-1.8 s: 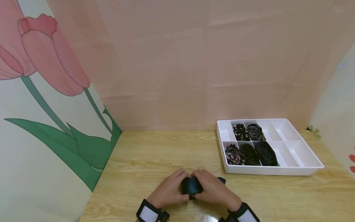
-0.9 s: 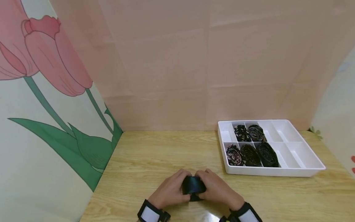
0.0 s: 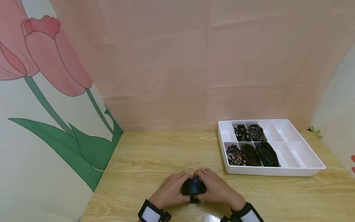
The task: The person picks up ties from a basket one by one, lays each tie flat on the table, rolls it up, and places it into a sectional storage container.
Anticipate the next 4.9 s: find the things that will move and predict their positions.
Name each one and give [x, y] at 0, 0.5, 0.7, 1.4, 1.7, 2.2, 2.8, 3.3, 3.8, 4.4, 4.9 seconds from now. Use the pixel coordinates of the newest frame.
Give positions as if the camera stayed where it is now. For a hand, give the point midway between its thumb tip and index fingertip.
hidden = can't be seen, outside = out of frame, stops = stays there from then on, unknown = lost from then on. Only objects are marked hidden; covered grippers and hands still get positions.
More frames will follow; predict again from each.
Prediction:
left hand: [203, 187] [202, 186] [202, 185] [201, 186] [199, 176] [191, 177] [205, 177] [205, 179] [203, 183] [204, 185] [205, 186]
right hand: [204, 188] [205, 188] [205, 188] [206, 187] [207, 187] [206, 186] [204, 186] [206, 181] [207, 180] [212, 178] [206, 184]

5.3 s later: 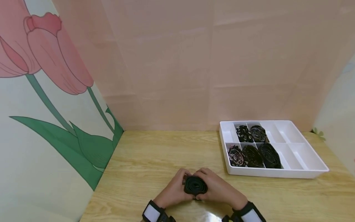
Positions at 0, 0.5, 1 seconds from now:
green and navy plaid tie: [195, 186] [203, 177] [227, 133]
left hand: [204, 185] [200, 170] [215, 158]
right hand: [203, 187] [211, 176] [236, 134]

